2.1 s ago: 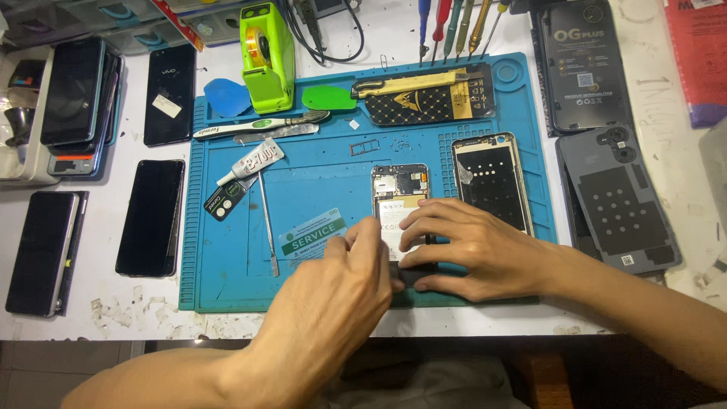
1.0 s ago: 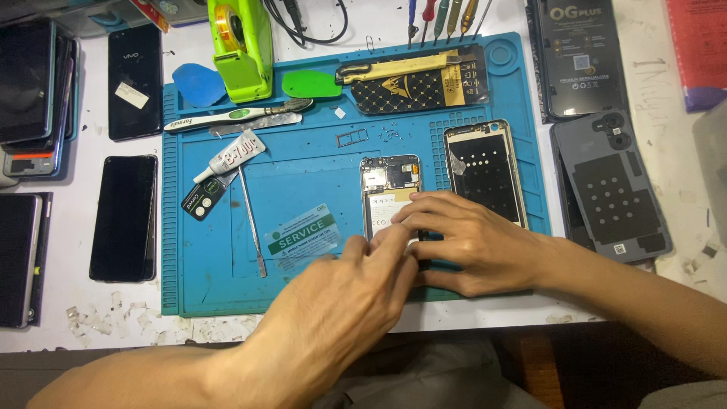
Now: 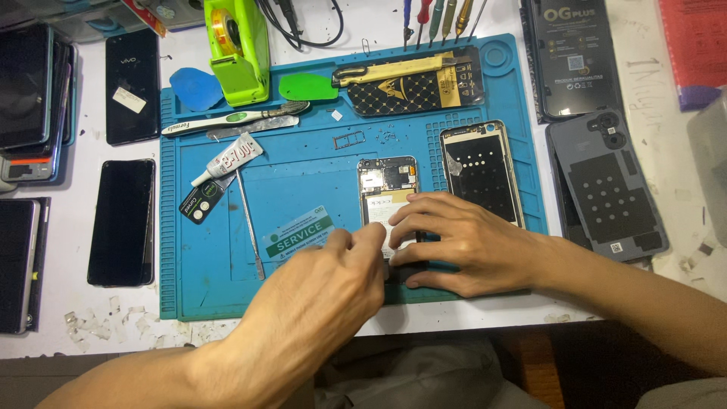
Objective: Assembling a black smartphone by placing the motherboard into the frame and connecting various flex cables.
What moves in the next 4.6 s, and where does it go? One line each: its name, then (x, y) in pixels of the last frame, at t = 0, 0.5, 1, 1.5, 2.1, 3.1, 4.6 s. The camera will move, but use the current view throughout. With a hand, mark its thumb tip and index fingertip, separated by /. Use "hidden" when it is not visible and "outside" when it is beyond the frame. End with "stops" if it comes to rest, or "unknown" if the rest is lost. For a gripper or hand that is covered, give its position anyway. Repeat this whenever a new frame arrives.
light blue precision screwdriver: hidden (379, 219) (384, 203) (381, 208) (312, 242) (247, 172) (226, 219)
translucent green SERVICE card: (299, 234) (299, 234) (299, 234) (299, 234) (299, 234) (299, 234) (229, 175)
left hand: (349, 266)/(358, 269) (376, 223)/(353, 213) (373, 206)/(369, 199) (371, 209)/(370, 201) (307, 249)/(288, 247) (250, 179)/(231, 183) (215, 225)/(210, 205)
right hand: (406, 287)/(398, 263) (411, 243)/(396, 225) (416, 210)/(408, 200) (412, 214)/(402, 203) (408, 233)/(399, 215) (407, 236)/(393, 217) (408, 239)/(392, 218)

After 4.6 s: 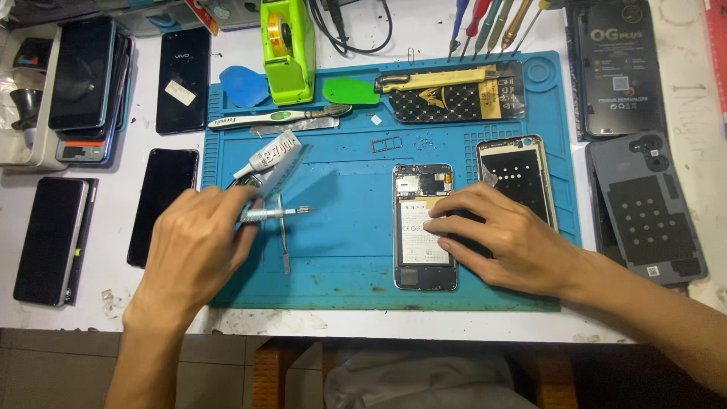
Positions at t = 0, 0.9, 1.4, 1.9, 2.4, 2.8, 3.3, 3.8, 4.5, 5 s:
light blue precision screwdriver: (264, 214) (283, 217) (255, 168) (266, 173) (291, 225) (336, 269) (205, 189) (205, 195) (407, 210) (418, 214)
translucent green SERVICE card: (279, 173) (304, 185) (279, 119) (302, 129) (362, 205) (380, 255) (222, 135) (256, 150) (284, 154) (284, 154)
left hand: (252, 218)/(250, 199) (284, 199)/(273, 215) (264, 148)/(253, 163) (266, 167)/(273, 165) (313, 224)/(315, 226) (339, 252)/(332, 258) (207, 162)/(198, 177) (222, 170)/(223, 191) (403, 211)/(388, 211) (408, 216)/(402, 210)
right hand: (440, 247)/(426, 225) (438, 248)/(425, 230) (440, 248)/(425, 228) (442, 248)/(427, 228) (444, 241)/(434, 234) (450, 231)/(443, 228) (442, 239)/(440, 228) (448, 236)/(438, 232) (449, 225)/(439, 205) (450, 222)/(438, 211)

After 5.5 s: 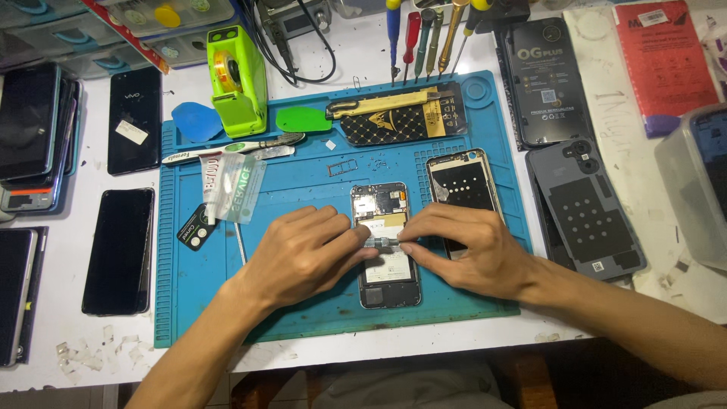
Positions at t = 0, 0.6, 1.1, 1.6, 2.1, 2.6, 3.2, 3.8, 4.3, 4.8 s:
light blue precision screwdriver: (376, 243) (372, 232) (368, 224) (369, 225) (369, 225) (370, 223) (369, 229) (386, 293) hidden hidden
left hand: (373, 247)/(365, 242) (366, 232)/(367, 227) (356, 225)/(358, 221) (360, 227)/(363, 224) (359, 226)/(362, 222) (359, 224)/(362, 223) (360, 232)/(357, 228) (381, 296)/(354, 294) (379, 289)/(391, 282) (388, 276)/(390, 287)
right hand: (405, 245)/(392, 243) (414, 224)/(405, 225) (422, 215)/(412, 214) (421, 217)/(411, 214) (420, 214)/(413, 210) (418, 216)/(411, 211) (418, 221)/(410, 218) (404, 265)/(386, 249) (405, 273)/(395, 250) (409, 268)/(394, 246)

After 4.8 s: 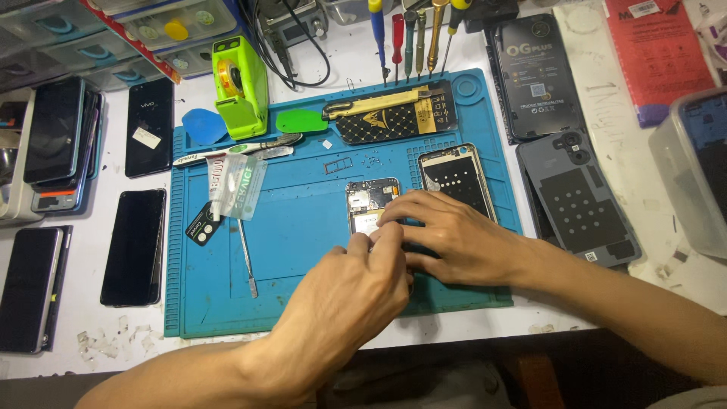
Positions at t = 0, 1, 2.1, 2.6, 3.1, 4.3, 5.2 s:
gold-edged phone back housing: (456, 187) (456, 187) (456, 187) (456, 187) (456, 187) (456, 187) (441, 210)
light blue precision screwdriver: hidden hidden (367, 223) (363, 216) (371, 225) (373, 233) (315, 231)
left hand: (375, 263)/(378, 275) (380, 270)/(385, 265) (367, 229)/(343, 217) (360, 219)/(352, 213) (365, 227)/(358, 223) (368, 233)/(363, 229) (320, 216)/(306, 224)
right hand: (397, 257)/(383, 236) (399, 260)/(385, 241) (399, 230)/(375, 211) (397, 222)/(383, 209) (401, 228)/(392, 217) (396, 233)/(387, 232) (408, 209)/(405, 179)

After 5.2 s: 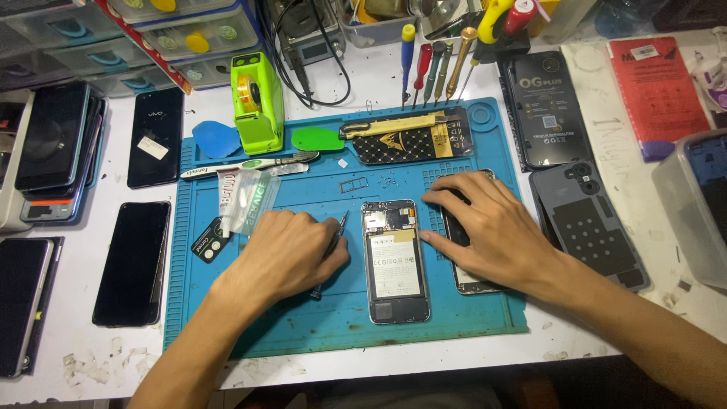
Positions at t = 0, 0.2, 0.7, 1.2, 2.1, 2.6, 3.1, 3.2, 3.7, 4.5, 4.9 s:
gold-edged phone back housing: (462, 235) (466, 227) (480, 248) (471, 262) (464, 258) (475, 265) (478, 265) (478, 266) (479, 276) stops
light blue precision screwdriver: (332, 252) (328, 270) (332, 300) stops
left hand: (338, 237)/(321, 244) (346, 234)/(326, 240) (379, 236)/(364, 236) (365, 246)/(359, 239) (394, 253)/(362, 236) (392, 250)/(354, 237) (392, 249)/(360, 208) (394, 252)/(361, 207) (386, 260)/(361, 214) (375, 234)/(367, 199) (374, 223)/(366, 194)
right hand: (428, 233)/(425, 202) (433, 227)/(437, 178) (445, 215)/(447, 171) (443, 213)/(435, 186) (454, 208)/(436, 181) (466, 206)/(435, 192) (473, 210)/(427, 200) (471, 212)/(427, 200) (408, 302)/(398, 209) (421, 252)/(414, 189) (429, 252)/(411, 182)

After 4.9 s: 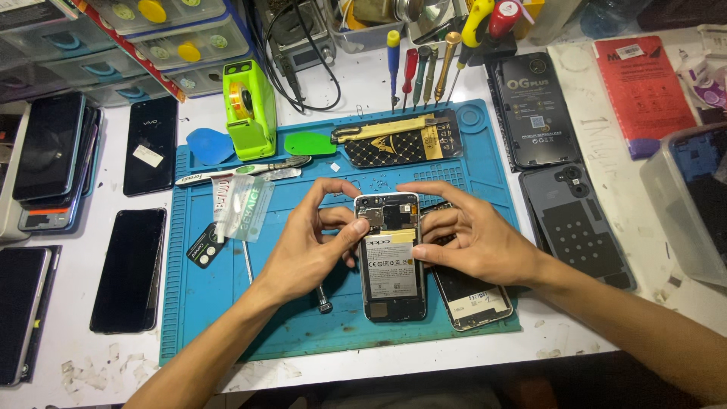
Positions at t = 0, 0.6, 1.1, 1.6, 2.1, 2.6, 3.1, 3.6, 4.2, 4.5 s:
opened smartphone with exposed battery: (391, 257) (389, 246) (389, 250) (382, 235) (384, 241) (391, 245) (385, 234) (382, 234) (376, 228) (377, 229)
left hand: (365, 225)/(357, 197) (377, 239)/(380, 220) (377, 244)/(377, 230) (368, 232)/(369, 215) (375, 242)/(374, 224) (383, 248)/(380, 226) (371, 228)/(373, 214) (366, 225)/(368, 212) (364, 219)/(367, 206) (361, 220)/(363, 207)
right hand: (419, 253)/(402, 185) (424, 231)/(406, 178) (424, 239)/(406, 180) (421, 236)/(416, 215) (420, 231)/(418, 223) (423, 235)/(422, 233) (422, 237)/(420, 242) (420, 241)/(422, 248) (418, 248)/(423, 258) (420, 253)/(426, 262)

